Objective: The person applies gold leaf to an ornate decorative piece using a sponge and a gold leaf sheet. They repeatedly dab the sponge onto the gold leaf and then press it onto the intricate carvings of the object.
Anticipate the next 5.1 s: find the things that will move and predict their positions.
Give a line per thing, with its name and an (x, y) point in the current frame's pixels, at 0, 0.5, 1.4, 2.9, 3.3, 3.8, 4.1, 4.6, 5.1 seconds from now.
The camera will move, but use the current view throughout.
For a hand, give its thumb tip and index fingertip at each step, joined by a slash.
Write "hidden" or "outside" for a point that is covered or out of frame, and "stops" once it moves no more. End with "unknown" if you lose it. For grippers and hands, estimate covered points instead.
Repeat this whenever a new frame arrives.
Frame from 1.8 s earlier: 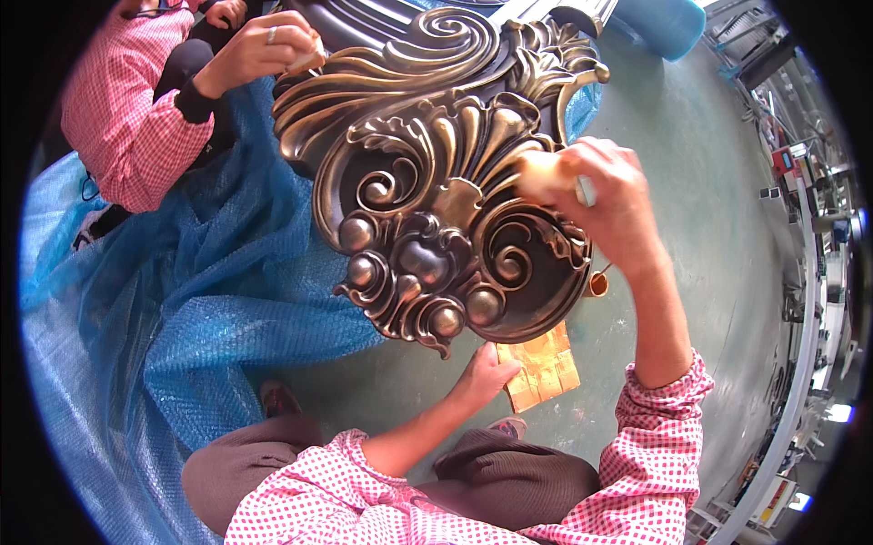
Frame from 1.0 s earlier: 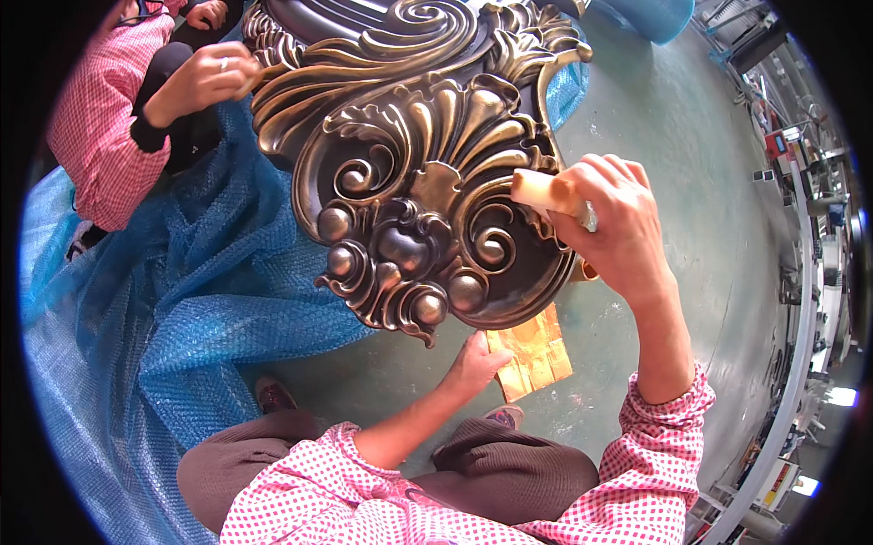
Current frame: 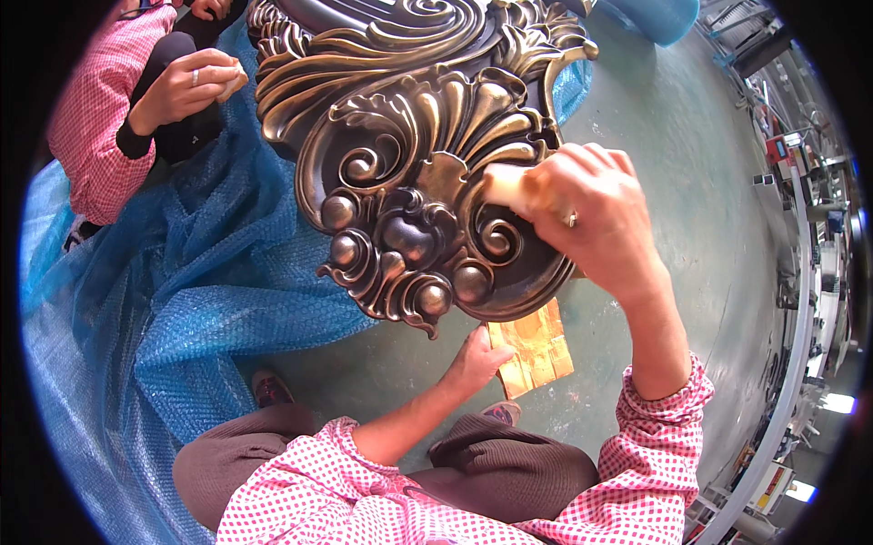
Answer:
paint-stained white sponge: (516, 188) (551, 171) (499, 210) (511, 221) (530, 195) (555, 212) (613, 208) (580, 327) (600, 339)
gold-coated cardboard sheet: (531, 345) (529, 345) (532, 345) (532, 344) (540, 341) (508, 343) (494, 343) (510, 350) (538, 343)
left hand: (510, 349)/(520, 332) (507, 349)/(516, 331) (512, 347)/(517, 332) (511, 349)/(521, 328) (515, 345)/(522, 329) (496, 347)/(488, 346) (474, 350)/(479, 336) (487, 367)/(502, 347) (517, 366)/(529, 339)
right hand: (543, 210)/(546, 180) (564, 190)/(572, 176) (521, 221)/(518, 193) (532, 236)/(530, 207) (529, 217)/(538, 177) (544, 234)/(562, 195) (593, 232)/(624, 184) (570, 341)/(583, 327) (583, 351)/(597, 342)

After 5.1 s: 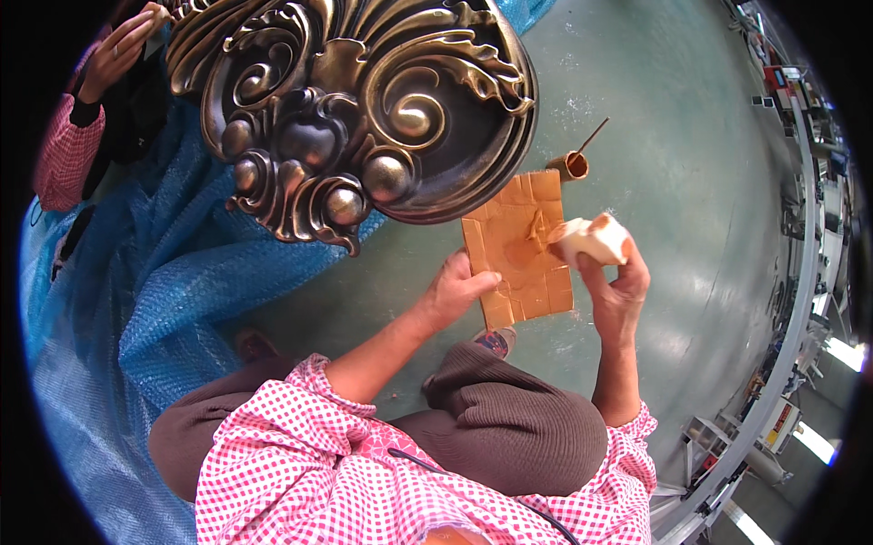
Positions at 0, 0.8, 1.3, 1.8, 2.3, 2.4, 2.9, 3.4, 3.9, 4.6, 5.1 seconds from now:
paint-stained white sponge: (591, 240) (544, 261) (696, 237) (702, 136) (398, 28) (357, 33) (285, 34) (344, 67) (349, 0) outside outside
gold-coated cardboard sheet: (520, 249) (505, 244) (530, 274) (410, 339) (155, 251) (152, 243) (157, 225) stops
left hand: (497, 278)/(509, 246) (486, 254)/(490, 233) (500, 290)/(526, 268) (366, 358)/(416, 316) (129, 301)/(150, 241) (128, 295)/(146, 237) (135, 273)/(150, 228) stops
right hand: (571, 255)/(588, 244) (548, 278)/(557, 260) (683, 246)/(703, 219) (693, 156)/(708, 111) (394, 59)/(406, 14) (354, 65)/(364, 21) (289, 62)/(284, 25) (364, 82)/(340, 48) (349, 30)/outside outside outside

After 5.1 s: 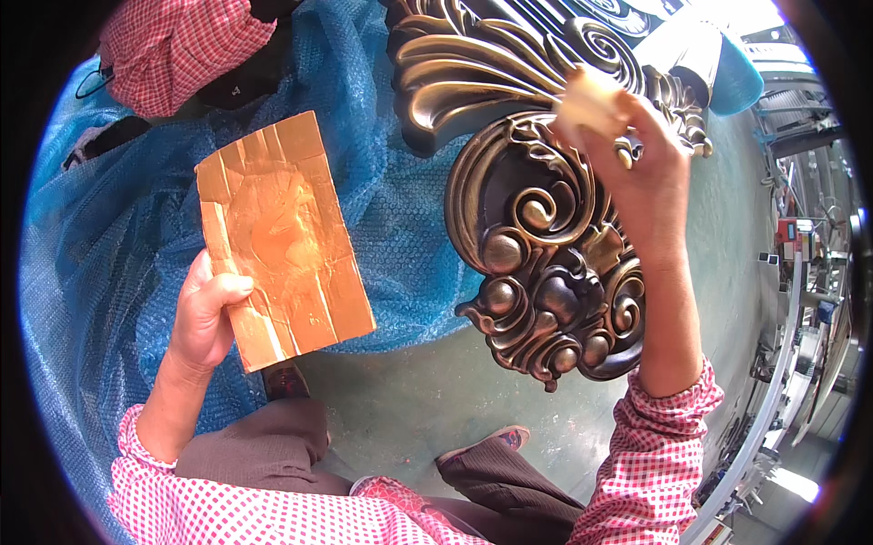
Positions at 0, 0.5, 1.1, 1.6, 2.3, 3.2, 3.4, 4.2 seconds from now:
paint-stained white sponge: (592, 105) (630, 99) (597, 108) (644, 101) (649, 120) (669, 166) (642, 175) (674, 168)
right hand: (580, 130)/(604, 91) (620, 109)/(642, 83) (594, 124)/(611, 91) (636, 118)/(652, 99) (643, 131)/(658, 111) (660, 183)/(674, 159) (634, 194)/(652, 168) (668, 183)/(689, 165)

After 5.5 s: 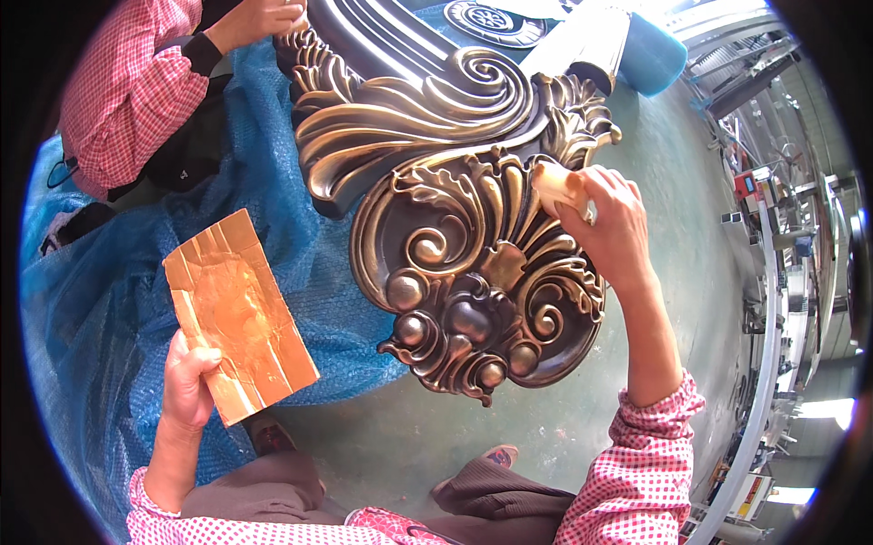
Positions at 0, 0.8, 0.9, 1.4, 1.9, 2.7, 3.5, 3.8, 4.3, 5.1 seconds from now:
paint-stained white sponge: (559, 188) (568, 217) (601, 198) (595, 229) (582, 245) (590, 227) (533, 214) (511, 265) (530, 256) (522, 267)
right hand: (560, 205)/(572, 179) (571, 230)/(584, 213) (597, 216)/(611, 202) (597, 243)/(608, 228) (585, 253)/(593, 239) (584, 243)/(603, 232) (531, 243)/(544, 215) (526, 276)/(527, 252) (531, 281)/(536, 250) (519, 279)/(517, 251)

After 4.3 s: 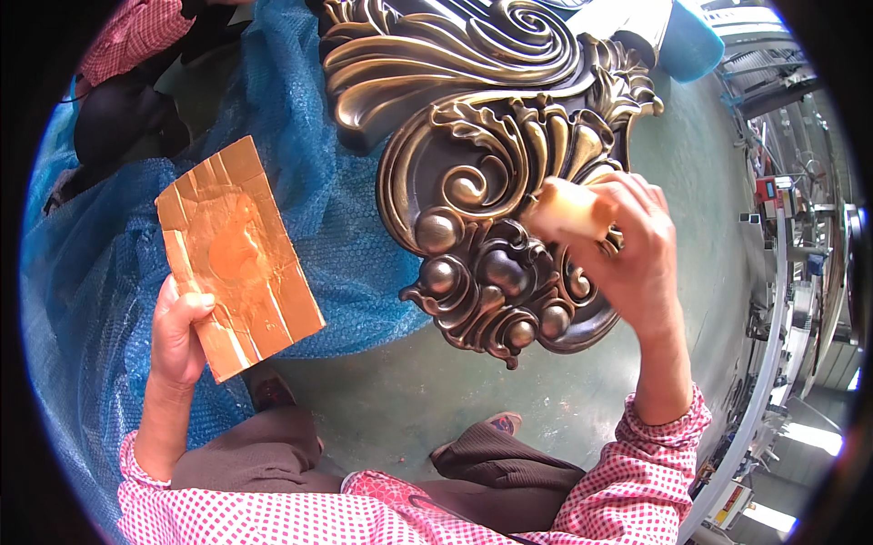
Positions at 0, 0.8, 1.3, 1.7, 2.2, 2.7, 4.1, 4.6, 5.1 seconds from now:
paint-stained white sponge: (569, 211) (560, 222) (528, 210) (485, 203) (475, 185) (438, 105) (432, 273) (493, 246) (486, 241)
right hand: (567, 239)/(576, 205) (554, 235)/(557, 202) (540, 222)/(537, 194) (492, 220)/(494, 186) (482, 212)/(488, 185) (442, 133)/(463, 102) (467, 279)/(442, 250) (492, 260)/(486, 234) (497, 257)/(484, 231)

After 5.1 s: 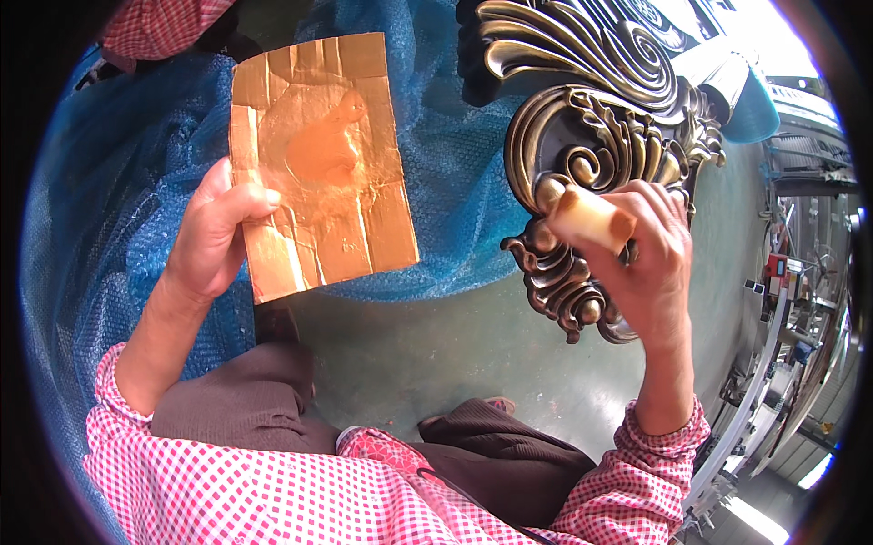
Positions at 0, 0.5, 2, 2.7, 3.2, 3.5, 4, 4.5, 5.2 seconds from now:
paint-stained white sponge: (589, 221) (535, 288) (560, 129) (480, 274) (640, 268) (545, 295) (637, 238) (573, 322) (603, 353)
gold-coated cardboard sheet: (323, 166) (337, 163) (418, 203) (403, 175) (356, 154) (355, 161) stops
left hand: (266, 193)/(287, 153) (276, 187)/(298, 148) (361, 241)/(405, 186) (354, 219)/(386, 163) (299, 191)/(327, 143) (291, 187)/(317, 144) (290, 185)/(318, 145) (291, 178)/(321, 141) (303, 178)/(328, 139)
right hand: (590, 238)/(595, 211) (552, 292)/(559, 274) (536, 174)/(567, 140) (488, 280)/(491, 246) (620, 289)/(640, 250) (556, 302)/(560, 273) (632, 253)/(641, 227) (578, 330)/(586, 305) (600, 357)/(613, 333)

